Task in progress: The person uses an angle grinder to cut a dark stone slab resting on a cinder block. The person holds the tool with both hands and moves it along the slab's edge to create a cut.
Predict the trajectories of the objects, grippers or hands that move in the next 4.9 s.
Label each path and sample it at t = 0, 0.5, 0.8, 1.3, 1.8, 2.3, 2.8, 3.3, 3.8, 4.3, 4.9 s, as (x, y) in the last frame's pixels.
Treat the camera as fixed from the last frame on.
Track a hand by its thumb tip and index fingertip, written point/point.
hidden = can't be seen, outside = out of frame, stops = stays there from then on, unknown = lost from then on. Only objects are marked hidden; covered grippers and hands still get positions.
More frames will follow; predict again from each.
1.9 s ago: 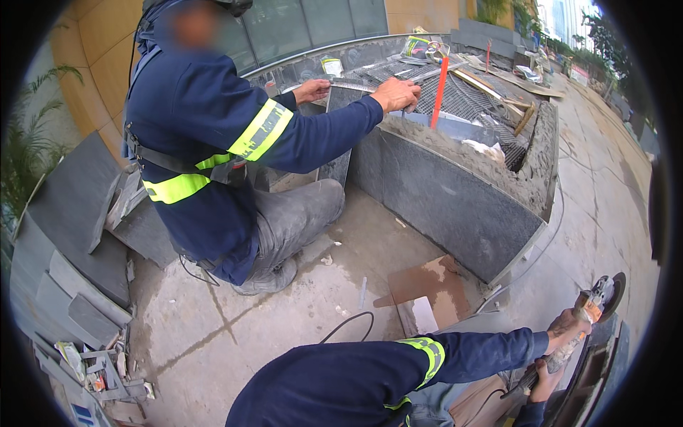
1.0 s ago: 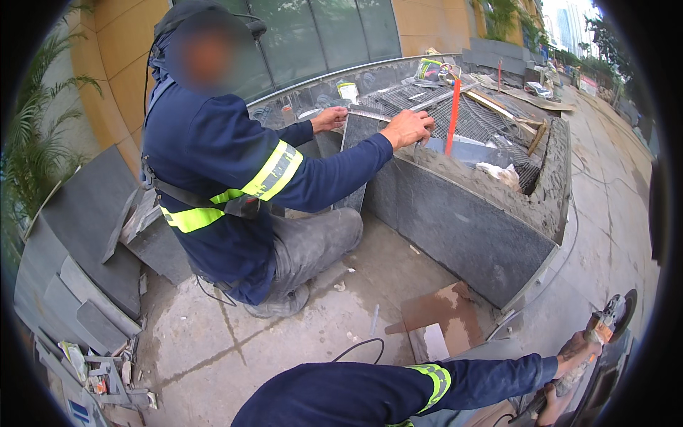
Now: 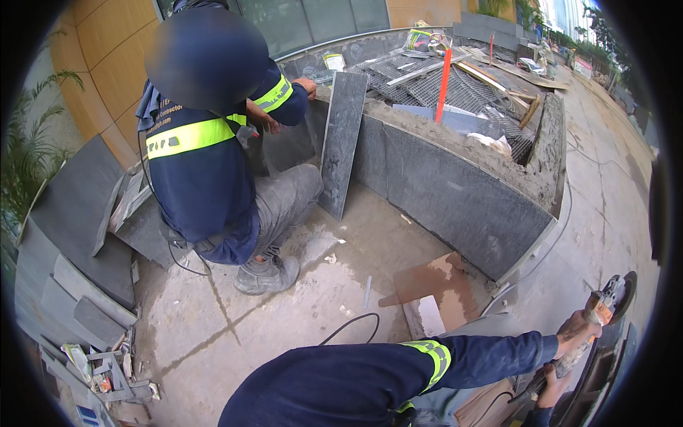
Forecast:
orange and gray angle grinder: (586, 328) (588, 328) (589, 328) (589, 329) (590, 339) (588, 332) (583, 355) (571, 367) stops
left hand: (604, 319)/(600, 313) (596, 331)/(593, 324) (597, 331)/(595, 324) (598, 334)/(597, 327) (597, 345)/(597, 340) (597, 330)/(596, 331) (595, 338)/(593, 348) (581, 352)/(579, 363) stops
right hand: (552, 364)/(560, 356) (554, 366)/(561, 359) (554, 366)/(563, 357) (553, 367)/(566, 353) (556, 376)/(575, 363) (549, 373)/(567, 357) (550, 394)/(567, 384) (539, 407)/(554, 401) (538, 405)/(550, 401) stops

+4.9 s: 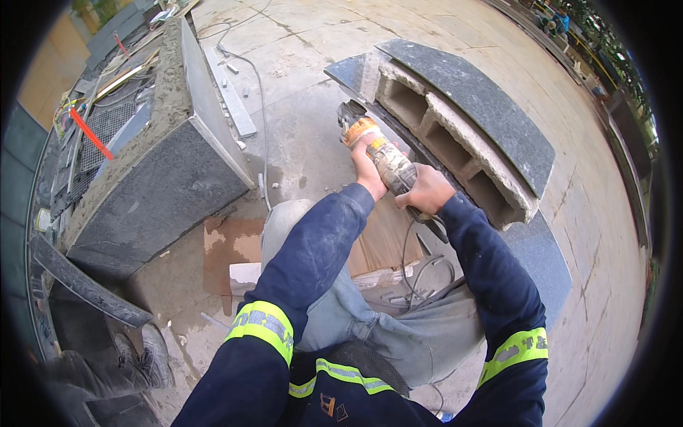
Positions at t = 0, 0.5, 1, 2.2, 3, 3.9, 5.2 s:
orange and gray angle grinder: (379, 148) (380, 145) (379, 146) (384, 154) (379, 145) (389, 161) (380, 147)
left hand: (369, 133)/(383, 137) (370, 129)/(384, 133) (369, 130)/(384, 134) (375, 137)/(389, 142) (370, 129)/(384, 135) (381, 143)/(396, 150) (371, 130)/(386, 137)
right hand: (399, 203)/(408, 183) (402, 196)/(409, 186) (401, 197)/(408, 188) (403, 212)/(413, 200) (398, 198)/(407, 189) (407, 221)/(417, 206) (398, 198)/(407, 190)

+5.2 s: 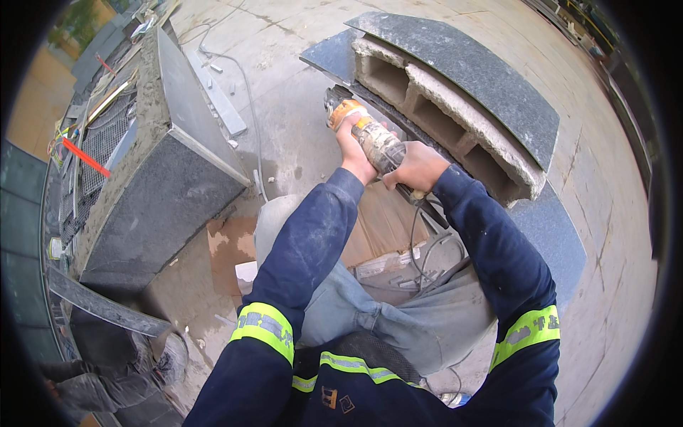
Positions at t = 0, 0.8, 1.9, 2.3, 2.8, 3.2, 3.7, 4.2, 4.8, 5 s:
orange and gray angle grinder: (366, 129) (375, 142) (378, 150) (370, 136) (367, 131) (371, 135) (378, 146) (385, 152) (374, 139) (370, 135)
left hand: (354, 113)/(372, 117) (361, 124)/(384, 131) (366, 130)/(385, 136) (359, 119)/(377, 125) (355, 114)/(372, 119) (359, 118)/(378, 124) (367, 128)/(387, 134) (372, 133)/(392, 139) (362, 122)/(382, 128) (358, 118)/(377, 124)
right hand: (391, 182)/(401, 172) (399, 203)/(414, 187) (402, 212)/(417, 194) (396, 195)/(411, 181) (390, 186)/(404, 176) (395, 194)/(411, 181) (405, 210)/(421, 193) (410, 217)/(425, 198) (399, 200)/(412, 185) (394, 194)/(409, 180)

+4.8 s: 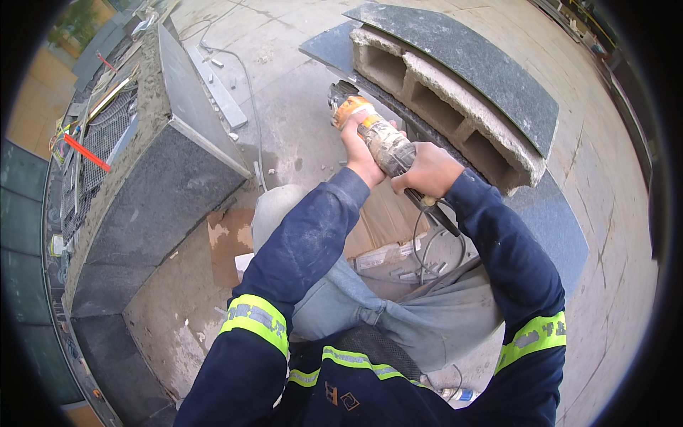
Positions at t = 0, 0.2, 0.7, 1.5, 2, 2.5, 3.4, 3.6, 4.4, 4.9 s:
orange and gray angle grinder: (374, 127) (369, 123) (369, 121) (380, 136) (387, 143) (385, 140) (374, 127) (372, 125) (379, 132) (386, 142)
left hand: (361, 111)/(381, 117) (357, 107)/(377, 114) (355, 104)/(377, 111) (366, 116)/(388, 125) (372, 123)/(394, 132) (372, 121)/(392, 129) (361, 110)/(383, 117) (360, 109)/(382, 117) (363, 114)/(386, 122) (372, 123)/(393, 130)
right hand: (398, 187)/(412, 173) (393, 182)/(409, 168) (392, 175)/(404, 166) (406, 198)/(420, 183) (411, 209)/(429, 192) (409, 204)/(426, 189) (398, 186)/(413, 173) (397, 183)/(413, 171) (402, 194)/(419, 178) (410, 207)/(427, 191)

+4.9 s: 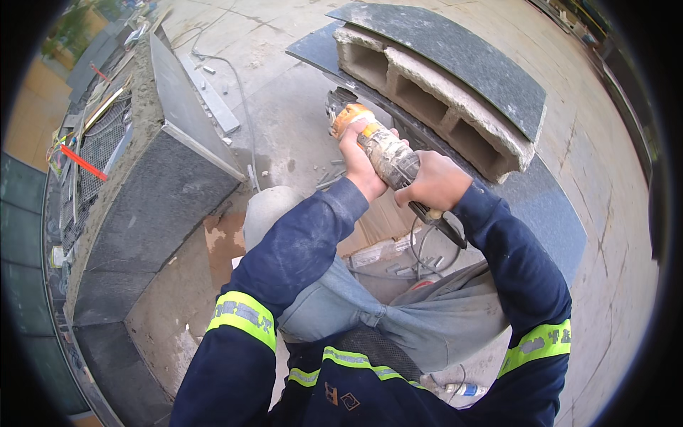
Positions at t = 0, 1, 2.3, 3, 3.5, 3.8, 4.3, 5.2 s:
orange and gray angle grinder: (375, 138) (372, 133) (373, 139) (374, 141) (365, 129) (363, 126) (370, 131) (381, 144)
left hand: (360, 120)/(381, 125) (360, 117)/(380, 121) (364, 124)/(383, 129) (359, 120)/(385, 131) (351, 110)/(373, 119) (350, 107)/(370, 115) (355, 113)/(378, 119) (368, 125)/(387, 131)
right hand: (400, 200)/(418, 184) (395, 189)/(412, 170) (398, 198)/(412, 179) (400, 203)/(419, 187) (391, 187)/(408, 175) (388, 182)/(404, 171) (393, 190)/(411, 176) (406, 209)/(422, 189)

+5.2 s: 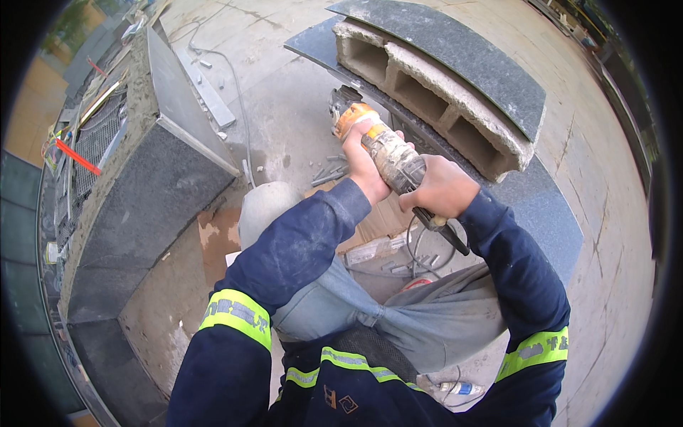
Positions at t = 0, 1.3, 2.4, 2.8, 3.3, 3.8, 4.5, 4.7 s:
orange and gray angle grinder: (379, 140) (370, 125) (382, 138) (384, 140) (377, 131) (370, 123) (374, 128) (377, 129)
left hand: (366, 120)/(385, 127) (355, 108)/(378, 114) (368, 120)/(391, 127) (370, 121)/(391, 127) (364, 113)/(384, 119) (358, 107)/(377, 112) (360, 111)/(381, 116) (362, 112)/(383, 118)
right hand: (404, 206)/(420, 187) (394, 184)/(408, 170) (407, 205)/(420, 187) (409, 206)/(423, 189) (400, 195)/(414, 178) (394, 182)/(408, 169) (397, 189)/(415, 173) (400, 192)/(416, 177)

